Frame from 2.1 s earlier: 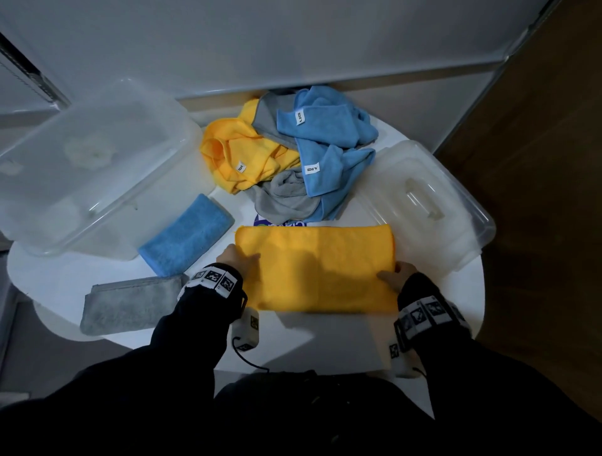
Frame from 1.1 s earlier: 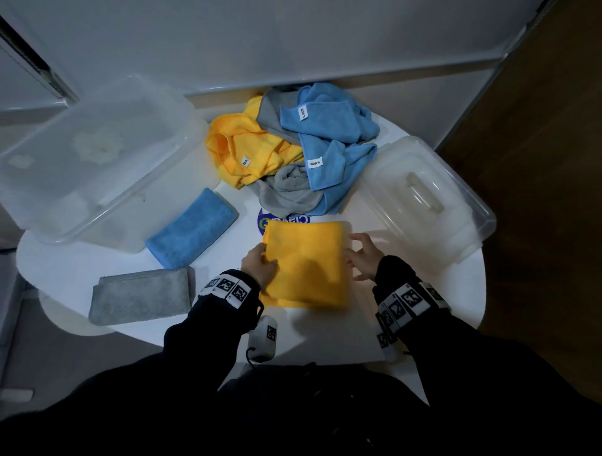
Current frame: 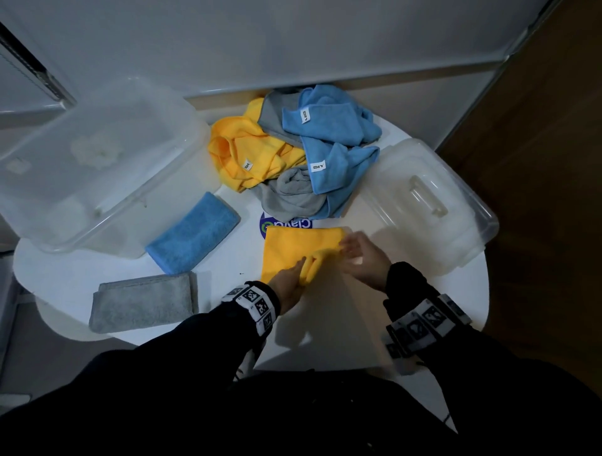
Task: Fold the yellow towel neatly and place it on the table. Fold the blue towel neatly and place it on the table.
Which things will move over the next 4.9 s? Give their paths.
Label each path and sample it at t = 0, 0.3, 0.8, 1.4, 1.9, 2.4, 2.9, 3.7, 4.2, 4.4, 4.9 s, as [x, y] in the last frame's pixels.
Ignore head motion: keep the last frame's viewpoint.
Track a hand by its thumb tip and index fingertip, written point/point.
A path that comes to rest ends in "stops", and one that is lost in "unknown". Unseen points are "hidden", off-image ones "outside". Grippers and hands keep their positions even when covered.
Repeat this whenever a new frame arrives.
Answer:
yellow towel: [297, 250] [301, 251] [311, 253] [317, 243] [301, 241] [219, 246] [209, 244] [261, 265] stops
blue towel: [333, 125] [333, 125] [333, 125] [333, 125] [333, 125] [333, 125] [333, 125] [334, 125] [350, 123] [361, 103] [389, 100]
left hand: [304, 290]/[310, 265] [301, 286]/[305, 259] [287, 276]/[281, 248] [280, 230]/[272, 227] [270, 240]/[260, 238] [197, 269]/[194, 266] [267, 264]/[263, 232] [263, 218]/[257, 206] [346, 122]/[342, 107] [349, 107]/[343, 99] [272, 75]/[263, 73]
right hand: [338, 264]/[341, 245] [328, 281]/[315, 266] [342, 256]/[342, 253] [346, 234]/[353, 240] [334, 230]/[346, 247] [274, 246]/[284, 233] [296, 220]/[299, 218] [339, 166]/[342, 165] [372, 107]/[388, 84] [412, 52]/[431, 23] outside

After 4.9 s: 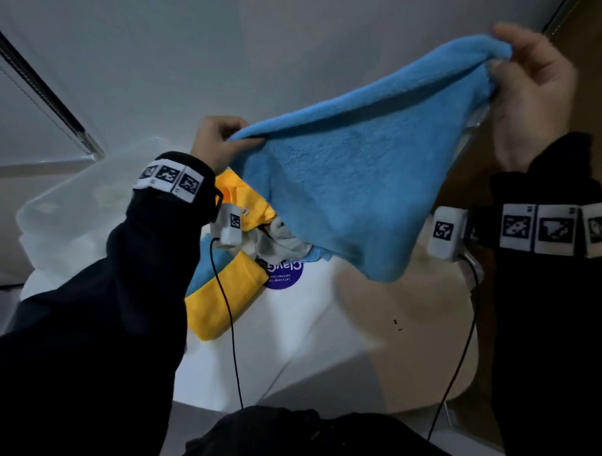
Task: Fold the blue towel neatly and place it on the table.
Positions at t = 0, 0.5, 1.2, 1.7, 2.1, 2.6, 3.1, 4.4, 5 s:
blue towel: [367, 160] [352, 158] [334, 307] [336, 315] [338, 309] [336, 311] [347, 307] [308, 308] [304, 296]
left hand: [264, 141]/[256, 139] [234, 106]/[243, 121] [277, 340]/[274, 348] [261, 284]/[253, 295] [261, 273]/[255, 277] [310, 324]/[312, 311] [332, 316]/[327, 308] [278, 311]/[265, 290] [310, 335]/[305, 297]
right hand: [486, 66]/[491, 36] [482, 126]/[499, 126] [417, 348]/[413, 351] [412, 290]/[410, 290] [414, 286]/[414, 282] [404, 311]/[422, 327] [413, 316]/[419, 310] [330, 326]/[349, 306] [325, 301]/[322, 312]

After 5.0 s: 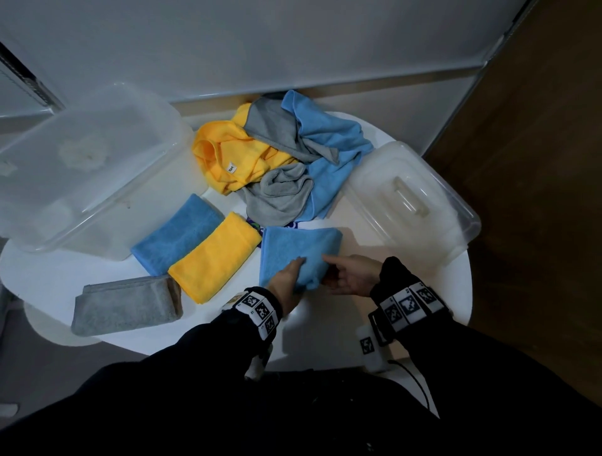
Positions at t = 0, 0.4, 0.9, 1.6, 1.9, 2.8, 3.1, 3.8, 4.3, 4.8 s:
blue towel: [299, 256] [298, 256] [318, 268] [356, 225] [353, 206] [338, 265] [341, 246] [328, 274] [333, 260] [328, 260]
left hand: [308, 293]/[301, 256] [305, 284]/[305, 257] [284, 307]/[291, 262] [325, 237]/[315, 208] [312, 218]/[304, 195] [297, 236]/[300, 242] [299, 247]/[298, 235] [286, 289]/[288, 283] [284, 251]/[279, 253] [288, 262]/[273, 263]
right hand: [321, 259]/[319, 270] [344, 294]/[321, 245] [356, 272]/[352, 257] [342, 188]/[353, 199] [373, 182]/[363, 148] [347, 240]/[338, 246] [357, 234]/[348, 230] [358, 292]/[355, 290] [359, 249]/[361, 257] [354, 251]/[365, 259]

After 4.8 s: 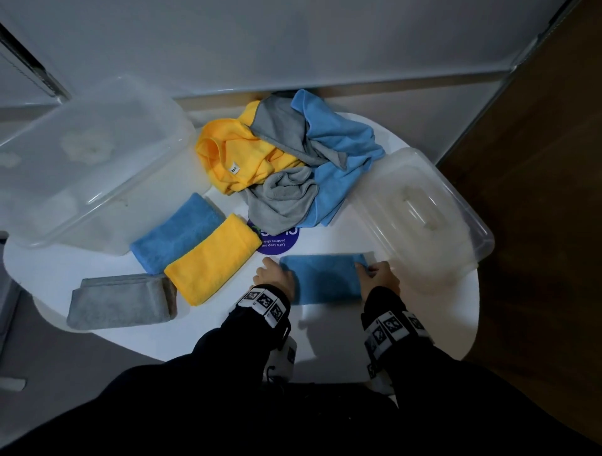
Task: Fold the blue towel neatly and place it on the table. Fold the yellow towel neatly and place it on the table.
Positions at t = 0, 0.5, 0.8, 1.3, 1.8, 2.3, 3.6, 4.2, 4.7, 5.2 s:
blue towel: [324, 277] [270, 242] [173, 217] [162, 225] [171, 224] [171, 230] stops
yellow towel: [233, 154] [233, 154] [233, 154] [233, 154] [233, 154] [233, 154] [296, 62] [354, 149] [347, 203] [341, 294]
left hand: [287, 269]/[272, 269] [231, 251]/[224, 223] [136, 251]/[141, 232] [134, 249]/[123, 239] [164, 250]/[157, 222] [208, 223]/[206, 205] [226, 83]/[228, 100] [228, 48]/[214, 56] [291, 197]/[277, 180] [282, 322]/[277, 297]
right hand: [356, 262]/[368, 272] [306, 221]/[316, 214] [217, 205]/[215, 186] [204, 199]/[200, 196] [197, 230]/[187, 209] [291, 191]/[280, 158] outside outside/[527, 9] [457, 186]/[450, 188] [414, 325]/[410, 315]

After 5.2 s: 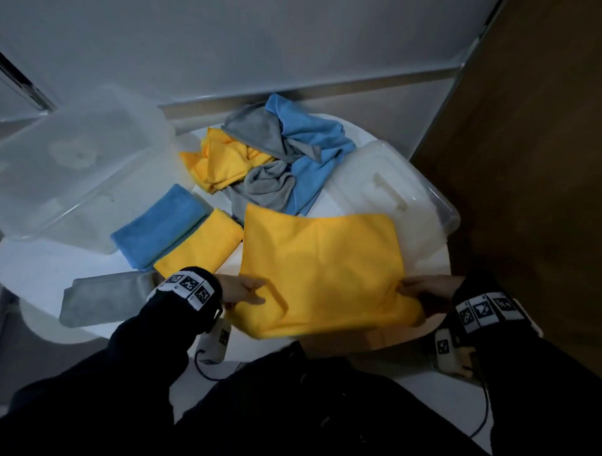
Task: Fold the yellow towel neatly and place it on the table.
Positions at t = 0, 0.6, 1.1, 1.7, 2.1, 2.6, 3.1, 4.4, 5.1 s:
yellow towel: [323, 273] [325, 293] [328, 295] [306, 292] [291, 292] [283, 293] [269, 272] [290, 272] [241, 236]
left hand: [268, 300]/[263, 281] [251, 262]/[243, 265] [258, 276]/[243, 250] [285, 230]/[304, 265] [268, 284]/[271, 282] [251, 280]/[234, 258] [285, 306]/[284, 272] [248, 266]/[244, 272] [204, 244]/[191, 231]
right hand: [389, 291]/[387, 287] [396, 260]/[398, 261] [390, 271]/[406, 288] [326, 271]/[325, 250] [321, 267]/[331, 259] [303, 308]/[323, 288] [293, 271]/[286, 278] [314, 254]/[328, 264] [268, 210]/[281, 213]

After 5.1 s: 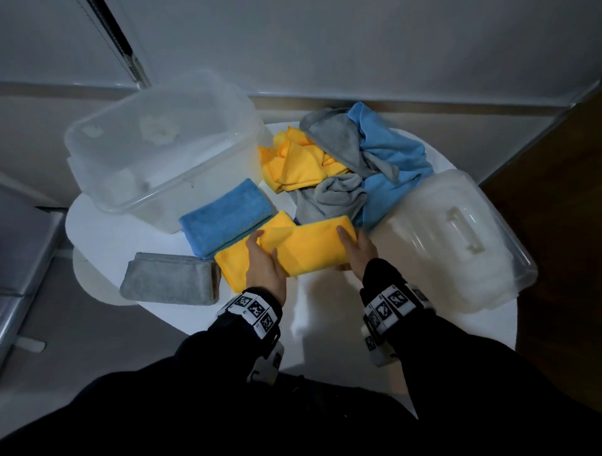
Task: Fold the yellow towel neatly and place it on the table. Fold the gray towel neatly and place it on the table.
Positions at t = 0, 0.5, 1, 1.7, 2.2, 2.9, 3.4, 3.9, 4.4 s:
yellow towel: [307, 245] [239, 227] [245, 223] [281, 264] stops
gray towel: [331, 199] [331, 199] [331, 199] [331, 195] [328, 194] [361, 184] [357, 131] [436, 145] [383, 288]
left hand: [271, 248]/[260, 232] [219, 256]/[211, 251] [255, 277]/[258, 241] [267, 270]/[255, 243] [262, 276]/[255, 236] [335, 161]/[344, 159] [263, 23]/[269, 34] [327, 19]/[341, 30] [331, 300]/[329, 313]
right hand: [340, 225]/[347, 228] [279, 218]/[290, 218] [284, 245]/[282, 225] [318, 231]/[307, 211] [338, 203]/[340, 208] [373, 157]/[380, 154] [463, 175]/[468, 177] outside [466, 345]/[450, 331]

